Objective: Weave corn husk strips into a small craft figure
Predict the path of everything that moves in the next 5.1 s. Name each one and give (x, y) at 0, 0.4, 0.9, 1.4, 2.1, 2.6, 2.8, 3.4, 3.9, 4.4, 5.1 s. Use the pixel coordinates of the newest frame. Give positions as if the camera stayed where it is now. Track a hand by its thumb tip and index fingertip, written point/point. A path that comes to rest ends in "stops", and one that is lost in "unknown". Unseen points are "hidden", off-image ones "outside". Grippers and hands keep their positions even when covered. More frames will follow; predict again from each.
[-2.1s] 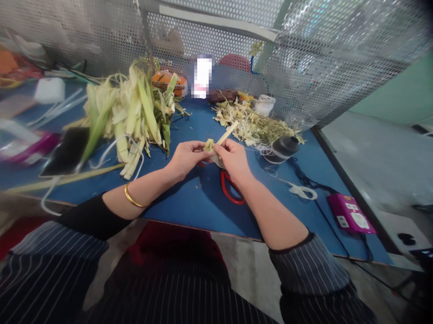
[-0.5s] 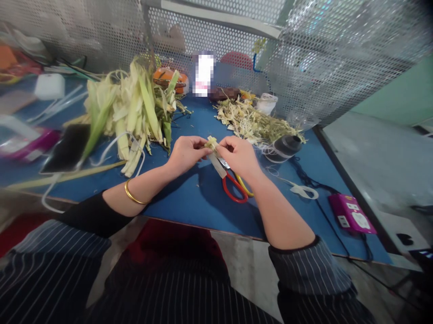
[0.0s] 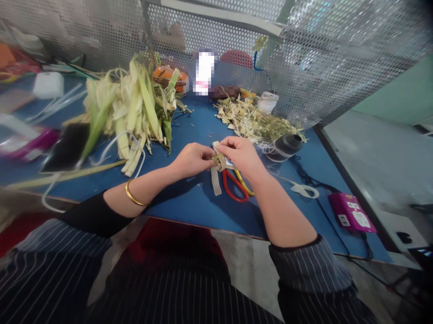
woven corn husk strip figure: (219, 160) (220, 164) (210, 142) (212, 143) (205, 135) (208, 136) (206, 135) (200, 131) (203, 134) (200, 133) (203, 134)
left hand: (214, 163)/(216, 167) (221, 171)/(220, 172) (215, 146)/(210, 149) (217, 147)/(213, 151) (210, 137)/(208, 142) (211, 139)/(210, 143) (210, 139)/(208, 144) (205, 133)/(205, 136) (205, 134)/(205, 136) (200, 132)/(202, 133) (207, 135)/(208, 141)
right hand: (217, 144)/(222, 151) (229, 130)/(230, 140) (237, 125)/(243, 125) (227, 130)/(224, 136) (228, 128)/(221, 135) (228, 128)/(222, 135) (226, 129)/(221, 136) (230, 131)/(224, 135) (227, 138)/(226, 139) (216, 148)/(217, 146) (193, 151)/(193, 154)

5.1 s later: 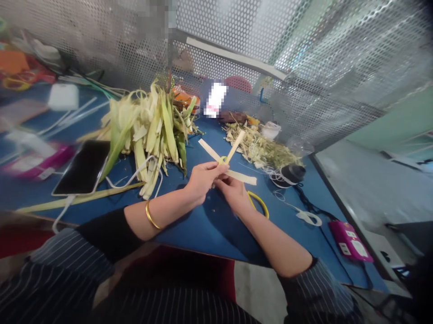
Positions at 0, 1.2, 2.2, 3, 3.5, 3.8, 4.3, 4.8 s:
woven corn husk strip figure: (224, 163) (221, 160) (222, 166) (231, 179) (233, 186) (235, 188) (231, 178) (234, 180)
left hand: (229, 165)/(229, 170) (228, 163)/(226, 165) (229, 168)/(225, 173) (240, 185)/(239, 192) (245, 194)/(238, 206) (244, 198)/(240, 208) (239, 170)/(240, 185) (241, 186)/(237, 193)
right hand: (213, 178)/(212, 181) (231, 171)/(230, 172) (252, 159)/(243, 163) (240, 166)/(238, 170) (230, 178)/(232, 182) (235, 174)/(238, 179) (258, 162)/(251, 167) (238, 168)/(234, 174)

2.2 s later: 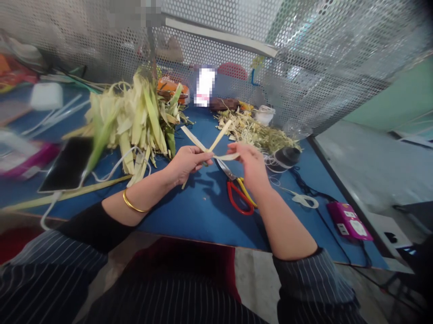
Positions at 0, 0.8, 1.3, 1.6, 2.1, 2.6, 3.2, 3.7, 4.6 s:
woven corn husk strip figure: (209, 153) (218, 165) (219, 171) (222, 174) (218, 164) (221, 167) (220, 174) (226, 179) (213, 150)
left hand: (216, 154)/(212, 160) (226, 170)/(226, 177) (231, 179)/(224, 192) (230, 182)/(226, 193) (224, 155)/(227, 171) (228, 172)/(225, 179) (227, 181)/(220, 190) (227, 183)/(217, 195) (216, 155)/(218, 152)
right hand: (238, 143)/(230, 148) (226, 151)/(226, 156) (216, 163)/(219, 168) (221, 160)/(225, 165) (244, 145)/(238, 152) (224, 154)/(222, 160) (217, 162)/(218, 167) (224, 157)/(230, 167) (212, 167)/(211, 174)

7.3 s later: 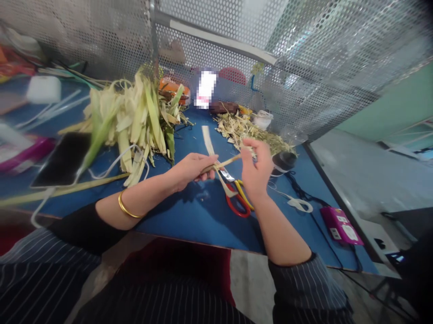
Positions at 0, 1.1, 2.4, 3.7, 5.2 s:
woven corn husk strip figure: (216, 166) (214, 149) (208, 152) (201, 160) (216, 161)
left hand: (221, 157)/(221, 173) (217, 155)/(220, 148) (213, 149)/(214, 151) unknown
right hand: (244, 148)/(240, 146) (217, 164)/(218, 165) (218, 166)/(219, 172) (205, 177)/(207, 179) (221, 160)/(222, 164)

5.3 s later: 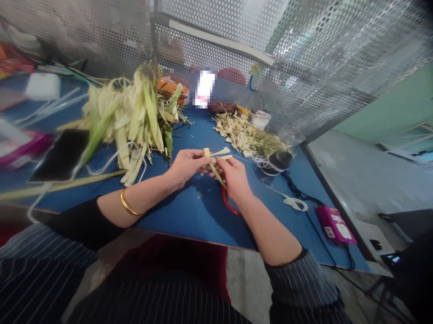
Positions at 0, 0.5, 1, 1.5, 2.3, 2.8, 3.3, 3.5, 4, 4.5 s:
woven corn husk strip figure: (210, 157) (204, 153) (215, 164) (212, 159) (212, 157) (213, 161) stops
left hand: (215, 159)/(217, 159) (210, 156)/(209, 156) (218, 167)/(220, 172) (215, 164)/(215, 163) (215, 161)/(214, 160) (213, 164)/(210, 165) (212, 164)/(210, 164) (212, 163)/(210, 164) (211, 162)/(210, 162) (211, 166)/(211, 165)
right hand: (216, 158)/(217, 162) (210, 168)/(202, 166) (221, 158)/(221, 162) (219, 156)/(220, 158) (222, 158)/(223, 169) (220, 168)/(228, 176) (220, 164)/(225, 173) (219, 160)/(222, 166) (219, 159)/(219, 162) (220, 167)/(222, 171)

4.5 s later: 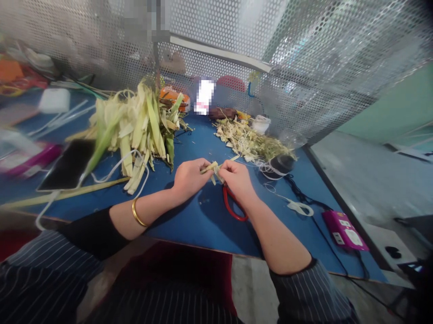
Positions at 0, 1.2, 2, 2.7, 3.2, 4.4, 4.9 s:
woven corn husk strip figure: (214, 167) (214, 167) (216, 179) (219, 190) (216, 174) (210, 158) (210, 160)
left hand: (211, 171)/(212, 170) (213, 171)/(214, 171) (217, 179)/(214, 182) (231, 191)/(221, 198) (225, 176)/(217, 185) (217, 162)/(217, 166) (214, 162)/(216, 167)
right hand: (220, 173)/(222, 177) (216, 167)/(217, 164) (218, 169)/(218, 173) (222, 161)/(222, 167) (224, 157)/(221, 164) (223, 164)/(221, 170) (200, 181)/(206, 192)

